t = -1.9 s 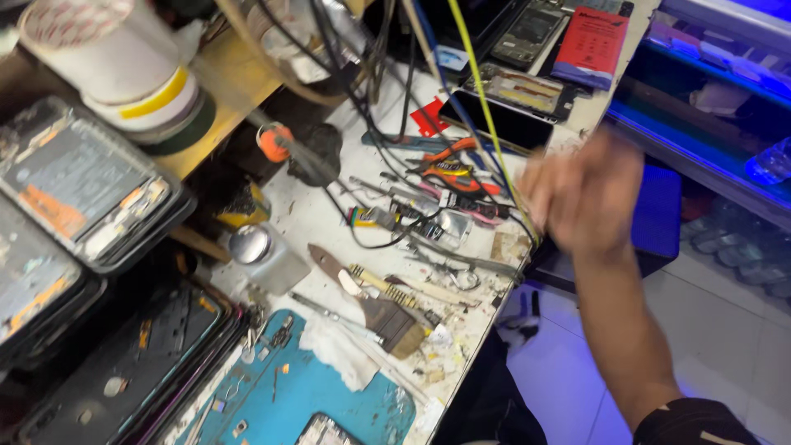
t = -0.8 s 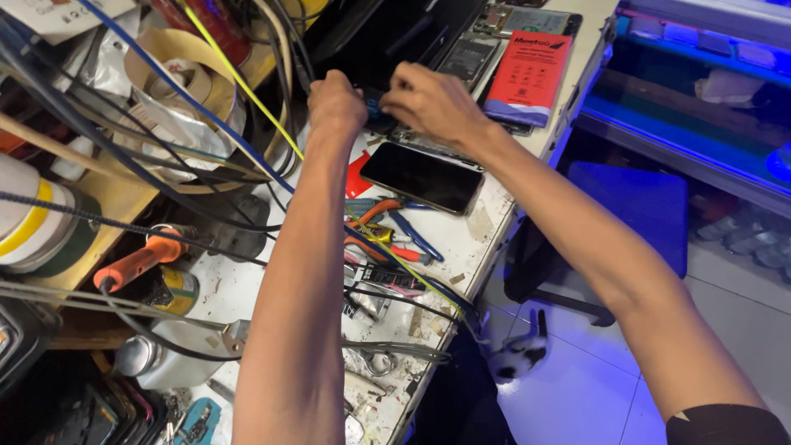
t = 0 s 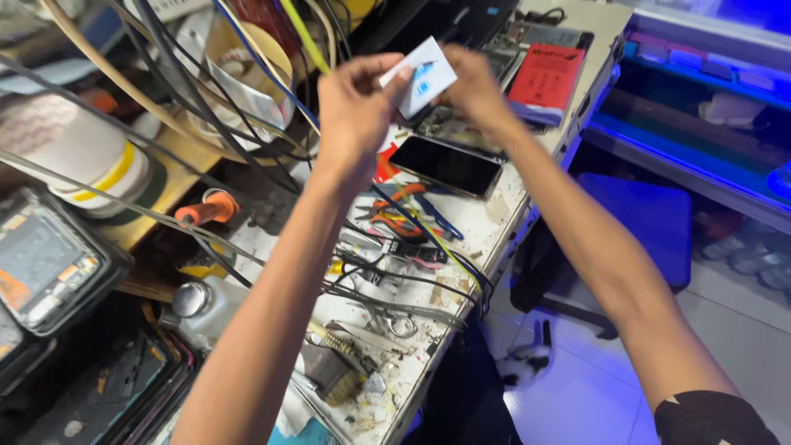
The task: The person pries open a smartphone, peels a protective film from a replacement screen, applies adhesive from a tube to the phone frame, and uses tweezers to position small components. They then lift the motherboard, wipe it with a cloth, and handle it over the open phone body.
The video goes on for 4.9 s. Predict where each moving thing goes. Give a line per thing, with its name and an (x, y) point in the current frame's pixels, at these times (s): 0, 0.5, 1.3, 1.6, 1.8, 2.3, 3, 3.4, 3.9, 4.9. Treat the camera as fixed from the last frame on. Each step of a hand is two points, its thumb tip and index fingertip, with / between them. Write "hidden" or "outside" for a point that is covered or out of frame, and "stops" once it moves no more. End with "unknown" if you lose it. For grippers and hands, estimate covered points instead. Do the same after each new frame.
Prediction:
white packet with blue logo: (420, 77) (527, 197) (289, 330) outside outside outside outside (54, 433) (69, 423) (69, 423)
dark translucent pouch with blue logo: hidden hidden (327, 358) outside outside outside outside outside outside outside
small metal scissors: (391, 320) (391, 320) (391, 320) (391, 320) (391, 320) (391, 320) (391, 320) (391, 320) (391, 320) (377, 309)
crumpled white tissue: (294, 410) (294, 410) (294, 410) (294, 410) (294, 410) (294, 410) (294, 410) (294, 410) (273, 387) (283, 387)
left hand: (421, 62)/(419, 56) (475, 209)/(483, 202) (249, 349)/(290, 340) outside outside outside outside outside outside outside
right hand: (405, 66)/(400, 56) (388, 115)/(389, 108) (363, 326)/(361, 355) outside outside outside outside outside outside (304, 374)/(297, 351)

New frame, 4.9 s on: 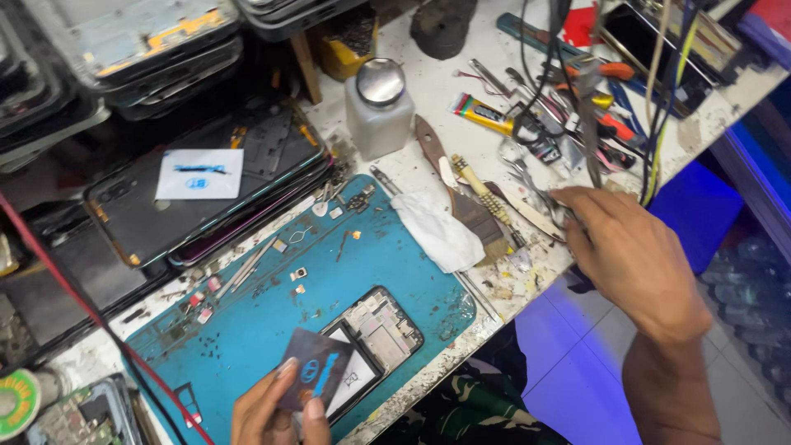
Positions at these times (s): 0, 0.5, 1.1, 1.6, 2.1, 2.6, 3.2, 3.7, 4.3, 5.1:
dark translucent pouch with blue logo: (314, 370) (311, 361) (348, 389) (321, 366) (338, 409) outside outside outside outside (253, 444)
small metal scissors: (534, 188) (544, 235) (409, 374) (422, 357) (400, 345) (431, 376) (396, 439) (390, 434) (398, 423) (418, 435)
left hand: (307, 397)/(281, 374) (312, 399)/(296, 373) (356, 440)/(336, 393) (345, 421)/(315, 386) (360, 421)/(313, 378) (302, 441)/(257, 417) outside/(271, 441) outside/(278, 426) outside/(293, 419) outside/(257, 441)
right hand: (565, 222)/(557, 194) (570, 273)/(551, 255) (410, 393)/(394, 375) (408, 407)/(385, 358) (360, 396)/(347, 332) (389, 432)/(376, 382) outside outside outside/(349, 437) outside

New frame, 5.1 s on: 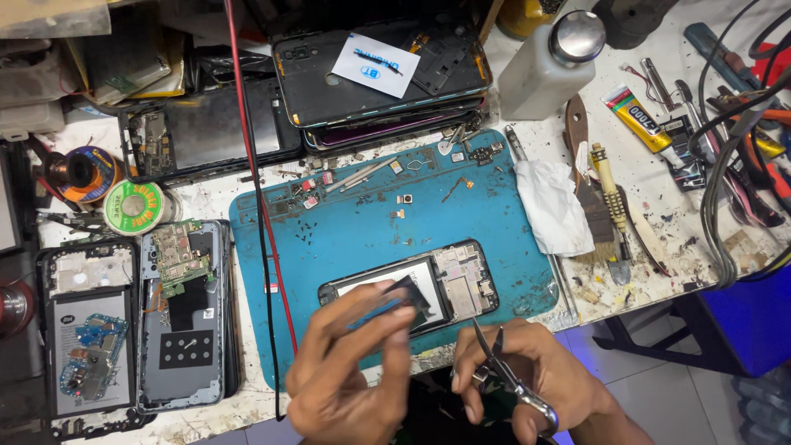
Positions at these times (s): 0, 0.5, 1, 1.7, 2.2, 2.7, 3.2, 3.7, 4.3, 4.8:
dark translucent pouch with blue logo: (393, 305) (429, 321) (432, 334) (397, 302) (402, 284) (467, 301) (498, 294) (436, 278) (412, 309) (428, 327)
small metal scissors: (507, 375) (491, 371) (479, 370) (539, 324) (674, 202) (660, 193) stops
left hand: (415, 328)/(404, 301) (476, 346)/(451, 313) (477, 336)/(461, 320) (431, 304)/(421, 295) (426, 312)/(424, 296) (482, 327)/(481, 311) (497, 318)/(496, 305) (444, 296)/(423, 251) (406, 313)/(381, 275) (426, 319)/(414, 284)
right hand: (524, 438)/(460, 385) (484, 427)/(454, 370) (458, 394)/(470, 326) (549, 348)/(562, 289) (695, 218)/(690, 200) (530, 327)/(527, 300) (536, 325)/(533, 300) (695, 278)/(704, 272) (607, 307)/(615, 290) (465, 309)/(475, 290)

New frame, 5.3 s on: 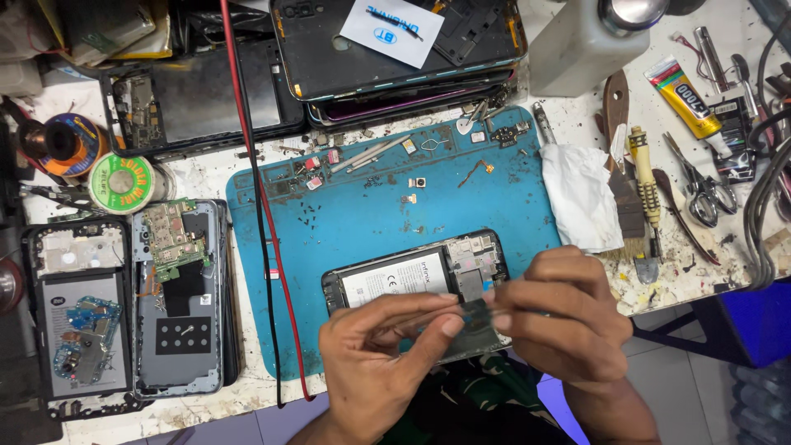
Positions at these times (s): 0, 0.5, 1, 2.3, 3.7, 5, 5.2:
dark translucent pouch with blue logo: (462, 329) (466, 296) (477, 285) (453, 314) (431, 331) (455, 338) (458, 339)
left hand: (452, 323)/(445, 299) (453, 309)/(446, 289) (455, 315)/(446, 294) (438, 309)/(428, 288) (445, 326)/(416, 281) (445, 325)/(438, 272) (445, 320)/(444, 283)
right hand: (487, 312)/(509, 307) (485, 297)/(500, 274) (476, 292)/(500, 278) (474, 331)/(481, 315) (472, 330)/(469, 325) (485, 330)/(491, 342) (477, 335)/(497, 341)

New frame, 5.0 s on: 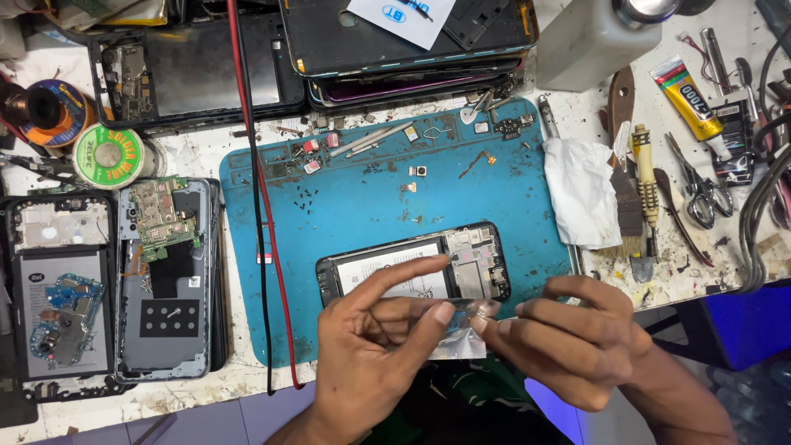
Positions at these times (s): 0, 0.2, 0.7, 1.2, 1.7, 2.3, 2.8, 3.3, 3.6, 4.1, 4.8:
dark translucent pouch with blue logo: (455, 328) (458, 329) (446, 323) (445, 315) (453, 307) (434, 306) (442, 309) (421, 321) (426, 332) (442, 349) (372, 312)
tiny orange flex cable: hidden hidden hidden hidden hidden hidden hidden hidden hidden (476, 330) (544, 277)
left hand: (445, 314)/(440, 260) (445, 309)/(445, 272) (440, 309)/(434, 273) (441, 317)/(415, 302) (444, 328)/(409, 331) (433, 320)/(398, 326) (437, 315)/(408, 314) (433, 318)/(411, 306) (445, 331)/(432, 307) (438, 326)/(450, 300) (354, 291)/(341, 271)
right hand: (485, 321)/(491, 333) (476, 326)/(498, 332) (487, 334)/(489, 331) (482, 332)/(485, 308) (451, 310)/(482, 285) (445, 305)/(473, 289) (464, 309)/(476, 299) (460, 342)/(463, 332) (481, 319)/(473, 349) (482, 351)/(477, 347) (537, 289)/(564, 253)

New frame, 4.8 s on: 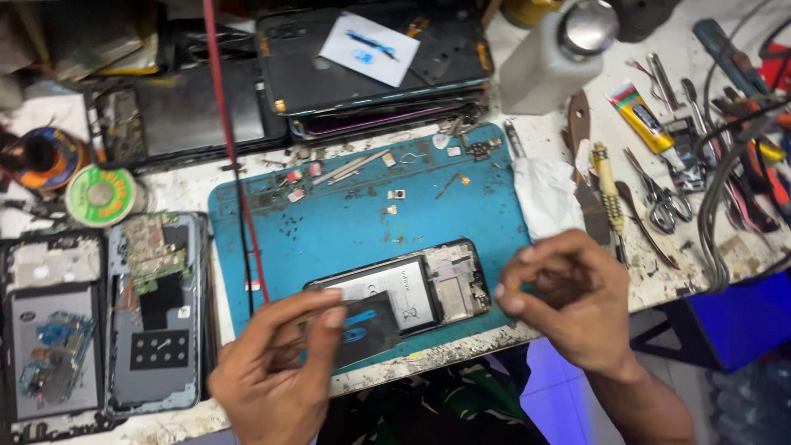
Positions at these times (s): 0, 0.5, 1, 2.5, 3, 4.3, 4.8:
dark translucent pouch with blue logo: (353, 329) (332, 335) (258, 353) (368, 261) (126, 138) (218, 104) (218, 104)
tiny orange flex cable: (512, 287) (494, 282) hidden (531, 296) (524, 292) (483, 329) (489, 325)
left hand: (336, 310)/(323, 292) (304, 317)/(294, 306) (221, 368)/(203, 340) (341, 300)/(337, 281) (137, 169)/(83, 124) (471, 340)/(476, 313) (472, 336)/(489, 337)
right hand: (506, 298)/(527, 264) (509, 293)/(521, 267) (524, 300)/(526, 288) (549, 306)/(578, 300) (542, 306)/(580, 297) (500, 343)/(510, 291) (498, 332)/(510, 296)

